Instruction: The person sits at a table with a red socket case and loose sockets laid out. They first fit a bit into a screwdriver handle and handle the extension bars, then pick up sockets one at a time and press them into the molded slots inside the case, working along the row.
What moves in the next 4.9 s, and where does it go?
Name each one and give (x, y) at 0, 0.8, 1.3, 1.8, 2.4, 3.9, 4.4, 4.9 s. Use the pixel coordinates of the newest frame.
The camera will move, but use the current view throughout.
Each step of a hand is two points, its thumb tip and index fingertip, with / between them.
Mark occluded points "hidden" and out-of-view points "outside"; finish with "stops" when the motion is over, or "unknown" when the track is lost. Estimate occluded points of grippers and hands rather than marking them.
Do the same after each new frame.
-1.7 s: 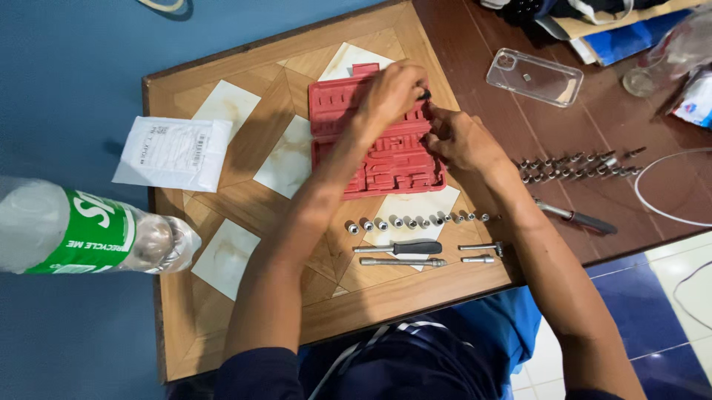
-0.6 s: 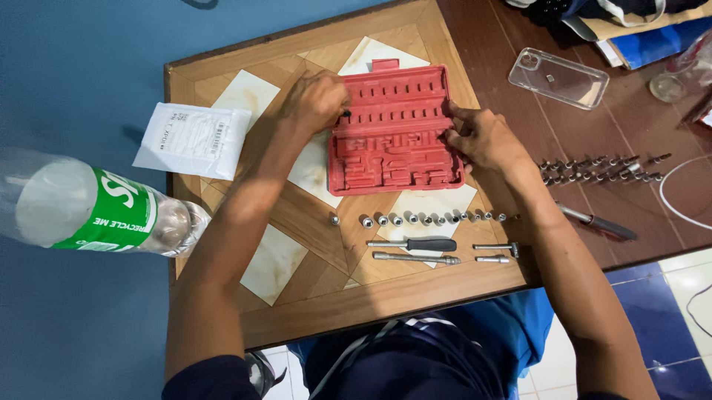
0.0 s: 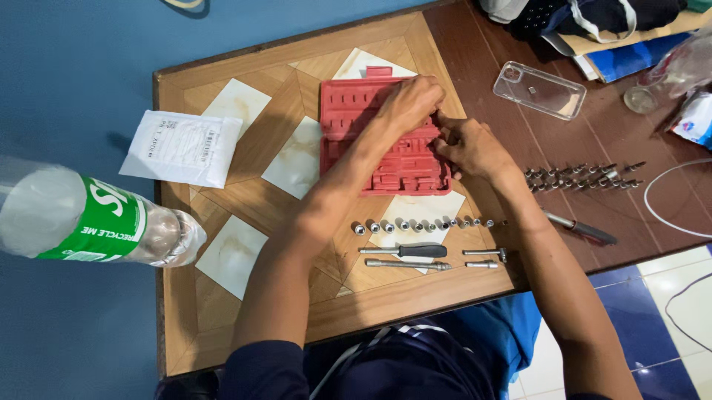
small black cloth: (351, 107) (368, 92) (432, 86) (425, 90) (351, 91) (355, 85) (358, 91) (433, 88)
left hand: (432, 95)/(434, 98) (361, 84)/(367, 87) (413, 86)/(438, 56) (409, 89)/(434, 70) (331, 97)/(344, 75) (360, 109)/(371, 97) (353, 97)/(354, 93) (419, 89)/(431, 88)

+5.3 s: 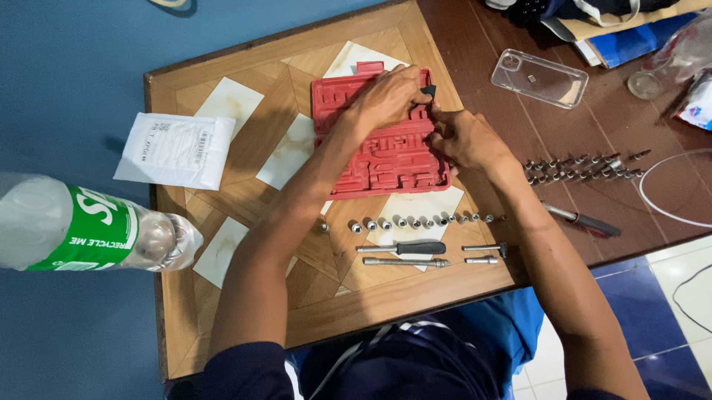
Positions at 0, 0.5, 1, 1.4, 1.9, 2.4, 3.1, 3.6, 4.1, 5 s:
small black cloth: (427, 92) (420, 99) (425, 104) (424, 101) (417, 109) (409, 120) (390, 122) (373, 123) (360, 129) (318, 117)
left hand: (400, 93)/(429, 94) (392, 106)/(416, 106) (397, 106)/(416, 109) (401, 107)/(405, 109) (393, 104)/(409, 102) (399, 118)/(406, 116) (374, 119)/(392, 118) (357, 120)/(376, 116) (350, 122)/(363, 122) (304, 116)/(319, 117)

